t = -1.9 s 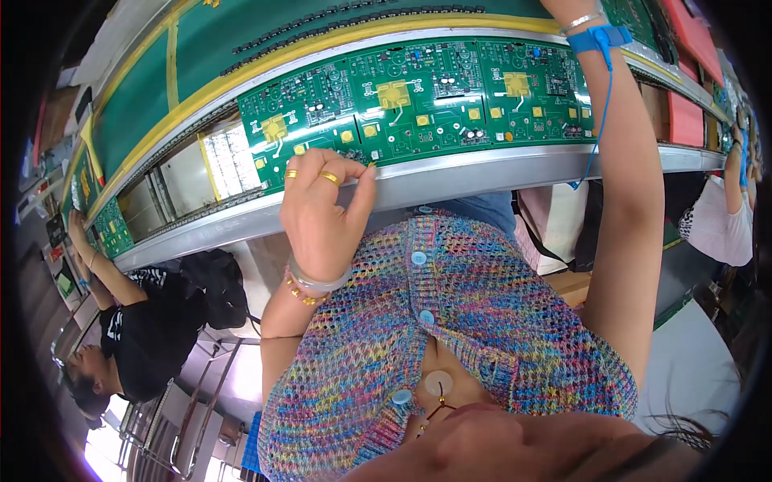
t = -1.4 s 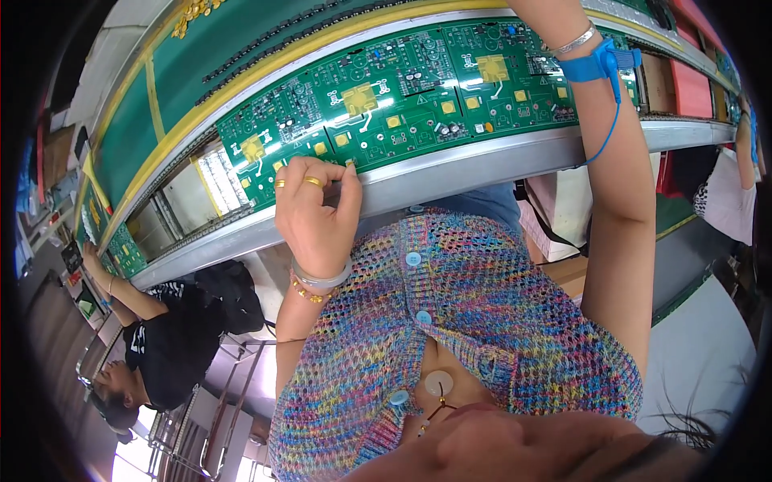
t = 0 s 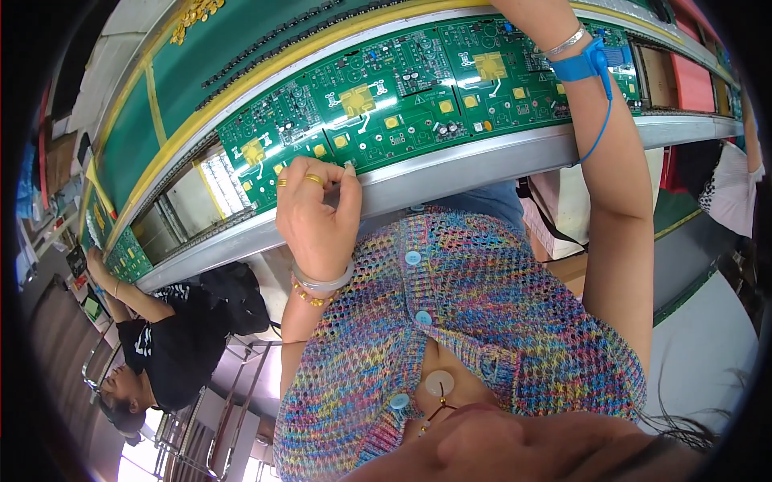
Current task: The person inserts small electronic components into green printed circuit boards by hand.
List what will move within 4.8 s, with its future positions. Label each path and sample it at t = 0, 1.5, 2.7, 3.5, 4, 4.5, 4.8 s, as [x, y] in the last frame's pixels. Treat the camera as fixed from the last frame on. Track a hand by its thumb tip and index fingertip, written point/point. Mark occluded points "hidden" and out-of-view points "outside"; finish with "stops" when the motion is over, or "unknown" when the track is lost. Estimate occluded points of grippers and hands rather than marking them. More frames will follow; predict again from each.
small black component: hidden hidden hidden hidden outside [404, 54] [403, 56]
left hand: [350, 172]/[342, 183] outside [270, 204]/[262, 207] [264, 207]/[255, 213] [206, 110]/[197, 105] stops
right hand: outside [298, 98]/[314, 96] [350, 124]/[354, 110] [433, 62]/[437, 54] outside [416, 60]/[413, 49] [416, 61]/[413, 51]

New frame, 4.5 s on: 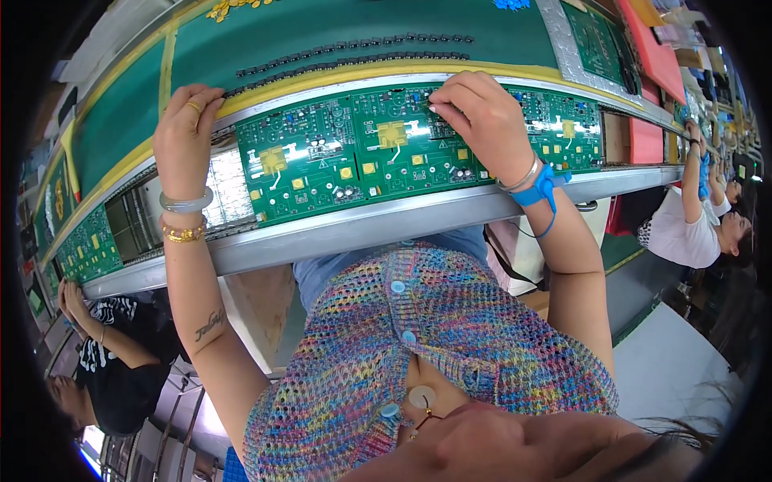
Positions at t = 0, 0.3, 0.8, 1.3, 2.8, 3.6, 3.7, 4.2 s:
green circuit board: [298, 159] [298, 159] [298, 159] [298, 159] [86, 253] hidden hidden hidden
green circuit board: [413, 139] [413, 139] [413, 139] [413, 139] [144, 211] [77, 260] stops
green circuit board: [521, 130] [521, 130] [521, 130] [521, 130] [552, 135] [305, 157] stops
small black component: [227, 94] [228, 97] [298, 127] [303, 125] hidden hidden hidden hidden
small black component: hidden hidden hidden hidden hidden [471, 59] [467, 59] [407, 108]
left hand: [218, 100]/[217, 93] [221, 102]/[217, 95] [291, 137]/[290, 124] [298, 134]/[297, 123] [134, 235]/[116, 242] [242, 150]/[235, 128] [234, 112]/[231, 97] [227, 102]/[224, 94]
right hand: [437, 109]/[439, 100] [435, 110]/[437, 101] [435, 149]/[422, 127] [383, 246]/[367, 238] [500, 174]/[501, 149] [475, 63]/[478, 56] [475, 66]/[478, 58] [417, 113]/[418, 104]

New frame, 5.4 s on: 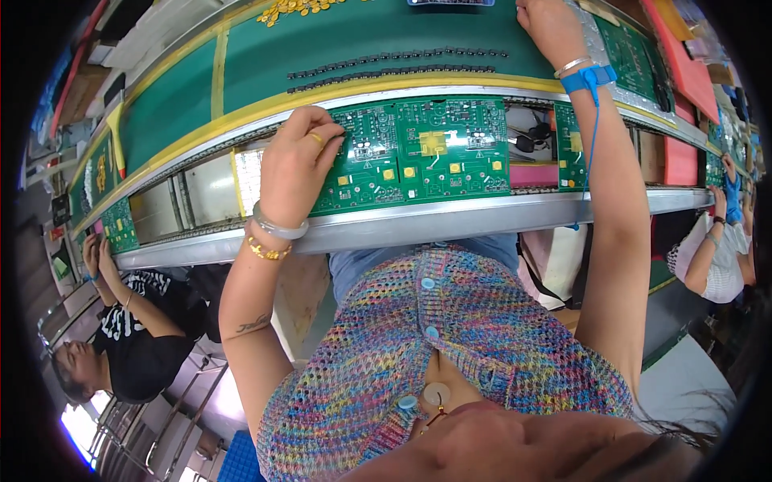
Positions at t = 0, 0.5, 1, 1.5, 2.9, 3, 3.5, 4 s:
small blue disc component: hidden [500, 61] [473, 110] [458, 104] [469, 107] stops
left hand: [340, 144]/[339, 134] [342, 138]/[341, 127] [270, 30]/[262, 29] [270, 24]/[264, 19] [397, 206]/[391, 201] [399, 206]/[392, 203] [398, 204]/[391, 206] [402, 195]/[392, 196]
right hand: [521, 11]/[527, 11] [503, 69]/[504, 61] [479, 115]/[478, 108] [467, 107]/[474, 113] [517, 28]/[524, 28] [505, 60]/[509, 55] [491, 101]/[494, 95] [492, 109]/[498, 102]

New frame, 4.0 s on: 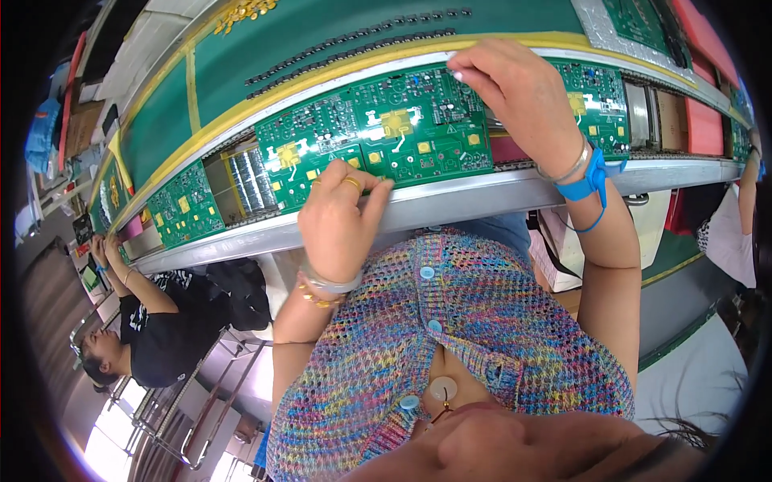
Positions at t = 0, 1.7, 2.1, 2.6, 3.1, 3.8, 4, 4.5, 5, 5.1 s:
black cylindrical capacitor: hidden hidden hidden hidden hidden [419, 25] [447, 75] [504, 101] [502, 147] [503, 151]
left hand: [378, 181]/[366, 184] [297, 161]/[300, 162] [303, 159]/[306, 160] [308, 183]/[305, 179] [310, 207]/[302, 209] [307, 198]/[295, 198] [325, 61]/[315, 52] outside outside outside
right hand: [460, 78]/[467, 69] [339, 100]/[357, 98] [333, 100]/[352, 94] outside outside [430, 30]/[429, 22] [460, 81]/[451, 64] [513, 111]/[508, 94] [513, 154]/[514, 143] [515, 157]/[513, 145]

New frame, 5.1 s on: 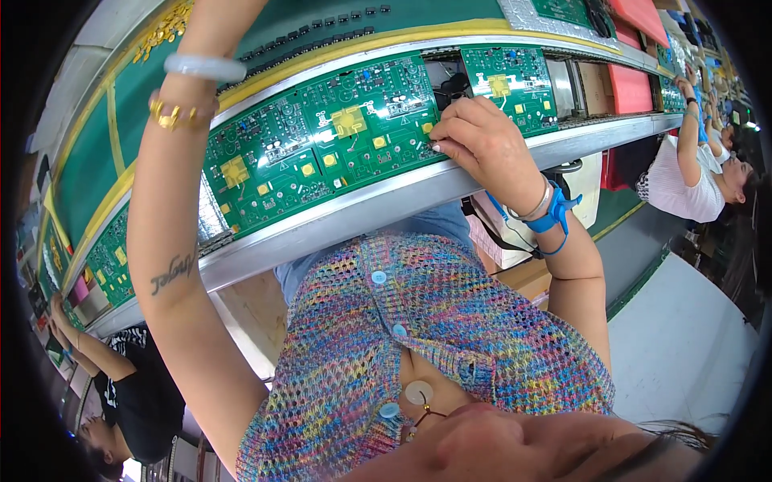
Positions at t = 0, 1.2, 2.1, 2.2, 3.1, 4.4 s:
handful of black capacitors: hidden [331, 193] [344, 201] [349, 209] [315, 251] [312, 236]
left hand: outside [324, 170]/[360, 175] [339, 194]/[368, 200] [337, 197]/[363, 206] [312, 262]/[319, 242] [296, 233]/[323, 240]
right hand: [444, 147]/[441, 135] [450, 145]/[455, 138] [373, 221]/[359, 192] [359, 229]/[344, 201] [346, 175]/[331, 172] [346, 183]/[328, 182]

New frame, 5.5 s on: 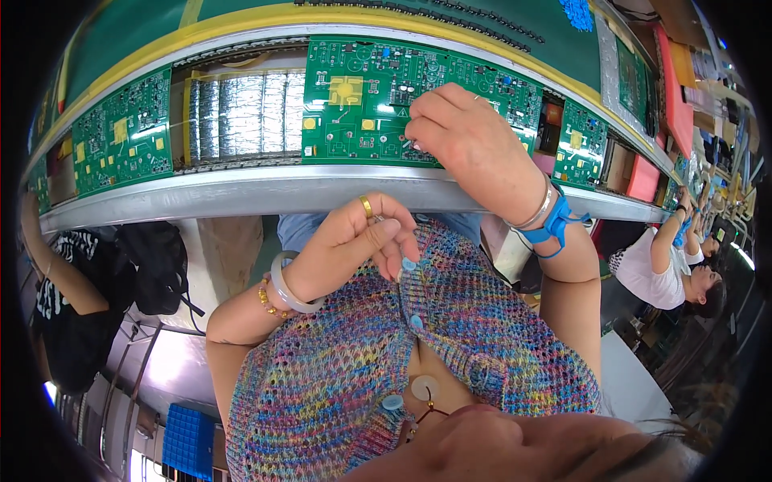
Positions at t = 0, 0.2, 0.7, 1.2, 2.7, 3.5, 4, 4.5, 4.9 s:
black cylindrical capacitor: hidden hidden hidden hidden hidden [541, 111] [509, 153] [501, 157] [494, 157]
handful of black capacitors: hidden hidden hidden hidden hidden hidden hidden [506, 10] [476, 144]
left hand: [395, 220]/[409, 226] [402, 225]/[414, 229] [185, 160]/[191, 138] [84, 131]/[87, 116] [295, 134]/[304, 126] outside outside [515, 6]/[503, 13] [483, 154]/[472, 165]
right hand: [428, 151]/[425, 142] [431, 161]/[419, 143] [363, 201]/[326, 172] [313, 191]/[302, 165] outside [544, 118]/[536, 104] [518, 162]/[519, 149] [506, 164]/[510, 156] [503, 169]/[505, 159]

